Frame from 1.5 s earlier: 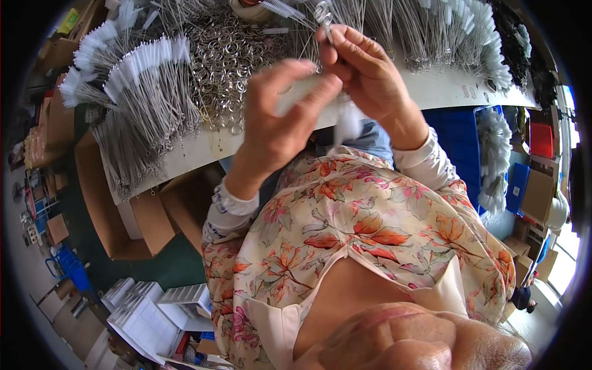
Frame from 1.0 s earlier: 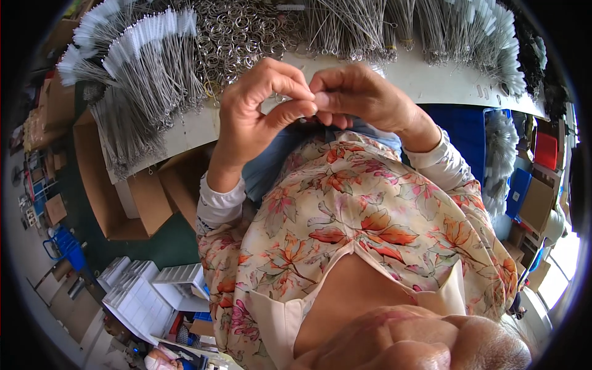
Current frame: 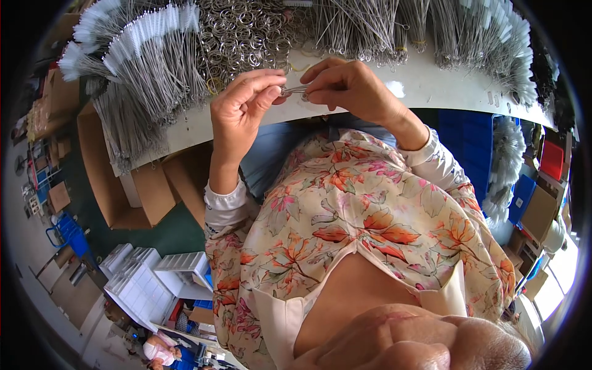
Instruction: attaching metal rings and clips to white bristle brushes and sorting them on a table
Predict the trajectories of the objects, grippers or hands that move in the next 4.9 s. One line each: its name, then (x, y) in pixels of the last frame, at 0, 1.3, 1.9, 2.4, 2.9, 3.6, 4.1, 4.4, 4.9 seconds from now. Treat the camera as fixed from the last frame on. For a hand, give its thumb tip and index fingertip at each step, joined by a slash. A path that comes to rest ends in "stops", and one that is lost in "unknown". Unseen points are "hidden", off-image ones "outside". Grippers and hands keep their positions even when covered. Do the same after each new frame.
bunch of thin white bristle brushes: (344, 92) (320, 93) (304, 98) (296, 108) (213, 146) (221, 148) hidden hidden hidden
white bristle brushes on a metal ring: (310, 89) (314, 90) (299, 97) (292, 108) (208, 150) (220, 149) hidden hidden hidden
left hand: (276, 89)/(281, 79) (278, 74)/(284, 52) (277, 62)/(287, 60) (267, 78)/(276, 73) (191, 121)/(204, 116) (228, 145)/(225, 144) (93, 153)/(90, 145) (121, 10)/(119, 11) outside
right hand: (316, 98)/(310, 93) (307, 78)/(301, 73) (308, 71)/(301, 68) (294, 86)/(290, 85) (278, 114)/(277, 112) (290, 122)/(292, 124) (277, 129)/(279, 133) (324, 93)/(321, 98) (343, 70)/(339, 76)

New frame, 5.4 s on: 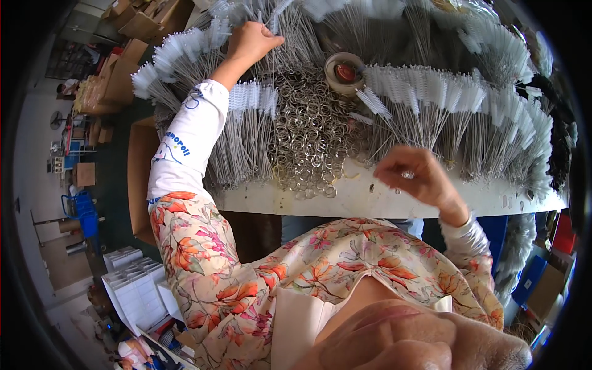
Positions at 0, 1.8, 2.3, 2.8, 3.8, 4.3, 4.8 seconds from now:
bunch of white bristle brushes: (268, 28) (304, 178) (302, 178) (291, 179) (265, 112) (360, 210) (413, 208)
left hand: (281, 39)/(268, 39) (320, 195)/(337, 190) (295, 190)/(325, 194) (295, 193)/(314, 197) (291, 131)/(287, 106) (364, 187)/(368, 180) (367, 220)/(367, 207)
right hand: (383, 175)/(379, 171) (474, 54)/(481, 56) (486, 7)/(490, 7) (439, 4)/(443, 4) (310, 8)/(306, 27) (374, 147)/(359, 147) (386, 206)/(389, 205)

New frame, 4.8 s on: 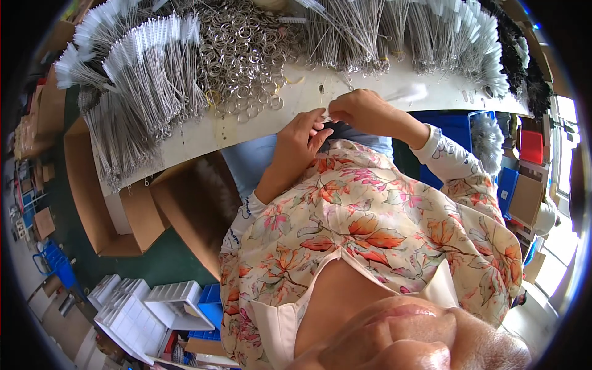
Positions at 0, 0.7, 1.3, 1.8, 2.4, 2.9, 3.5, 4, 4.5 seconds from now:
bunch of white bristle brushes: (375, 104) (407, 102) (378, 114) (338, 106) (341, 102) (337, 105) (351, 94) (326, 105) (301, 100)
metal ring: hidden hidden (287, 84) (287, 96) (288, 105) (279, 100) (280, 117) (280, 109) (269, 93)
left hand: (327, 128)/(322, 112) (295, 97)/(293, 91) (294, 83)/(289, 80) (287, 82)/(288, 71) (289, 95)/(290, 82) (289, 97)/(284, 73) (285, 108)/(291, 84) (288, 109)/(283, 81) (272, 90)/(272, 65)
right hand: (344, 113)/(346, 111) (367, 102)/(362, 101) (349, 104)/(344, 103) (306, 112)/(303, 104) (312, 120)/(308, 114) (321, 97)/(310, 96) (316, 129)/(309, 120) (323, 94)/(314, 96) (299, 83)/(303, 93)

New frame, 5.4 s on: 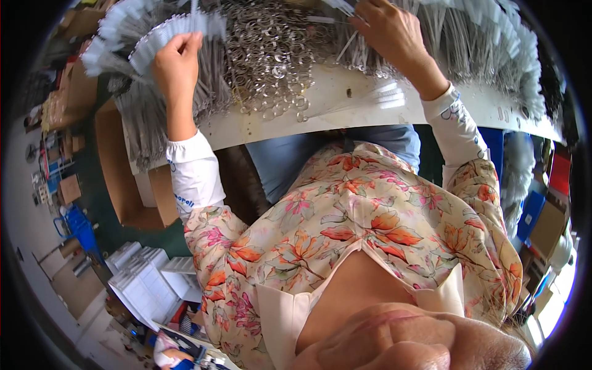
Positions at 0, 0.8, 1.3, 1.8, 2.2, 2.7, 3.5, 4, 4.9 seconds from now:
bunch of white bristle brushes: (361, 98) (361, 98) (361, 98) (361, 98) (361, 98) (361, 98) hidden hidden (356, 109)
bunch of thin white bristle brushes: (193, 26) hidden hidden (103, 138) (123, 114) (144, 89) (380, 95) (367, 113) (364, 116)
left hand: (203, 39)/(197, 42) (160, 103)/(156, 104) (143, 114)/(144, 117) (108, 143)/(107, 136) (127, 120)/(134, 114) (156, 97)/(170, 82) (366, 96)/(375, 75) (339, 124)/(340, 96) (292, 108)/(296, 101)
right hand: (351, 11)/(363, 7) outside (481, 35)/(481, 36) unknown

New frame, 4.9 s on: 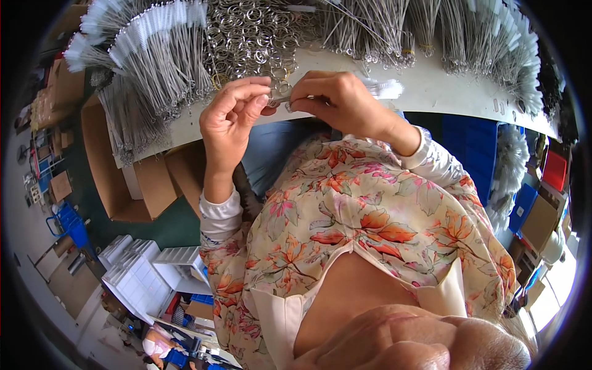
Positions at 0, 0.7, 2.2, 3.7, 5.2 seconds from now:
bunch of white bristle brushes: (333, 94) (280, 78) (272, 99) hidden hidden
metal ring: (271, 102) (267, 65) (259, 75) hidden hidden
bunch of thin white bristle brushes: (342, 102) (294, 72) (277, 96) hidden hidden
left hand: (263, 96)/(266, 88) (262, 78)/(250, 47) (239, 70)/(249, 58) (136, 162)/(134, 157) outside
right hand: (302, 103)/(297, 98) (277, 62)/(275, 69) (279, 81)/(271, 80) (290, 122)/(286, 121) outside

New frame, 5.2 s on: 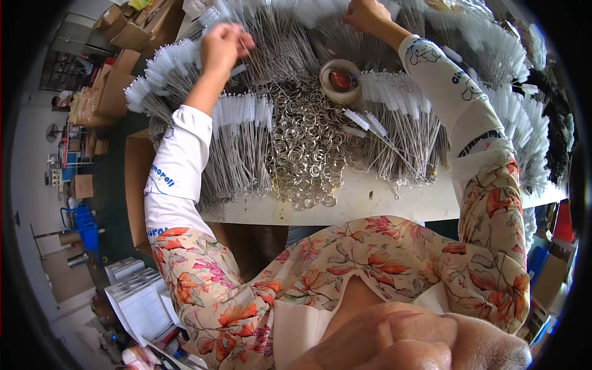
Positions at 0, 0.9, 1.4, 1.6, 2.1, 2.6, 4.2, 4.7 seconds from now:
bunch of white bristle brushes: (228, 20) (213, 21) (211, 103) (214, 160) (231, 186) (357, 116) (415, 212) (373, 223)
metal ring: hidden hidden hidden hidden hidden hidden (332, 174) (347, 202)
left hand: (238, 30)/(243, 30) (240, 21)/(233, 25) (209, 112)/(217, 92) (213, 175)/(226, 159) (234, 191)/(247, 189) (358, 139)/(356, 118) (331, 172)/(328, 171) (332, 202)/(339, 196)
right hand: (346, 18)/(353, 19) (464, 50)/(466, 48) (472, 18)/(472, 16) outside outside (354, 126)/(335, 113) (383, 205)/(382, 201) (357, 220)/(351, 215)

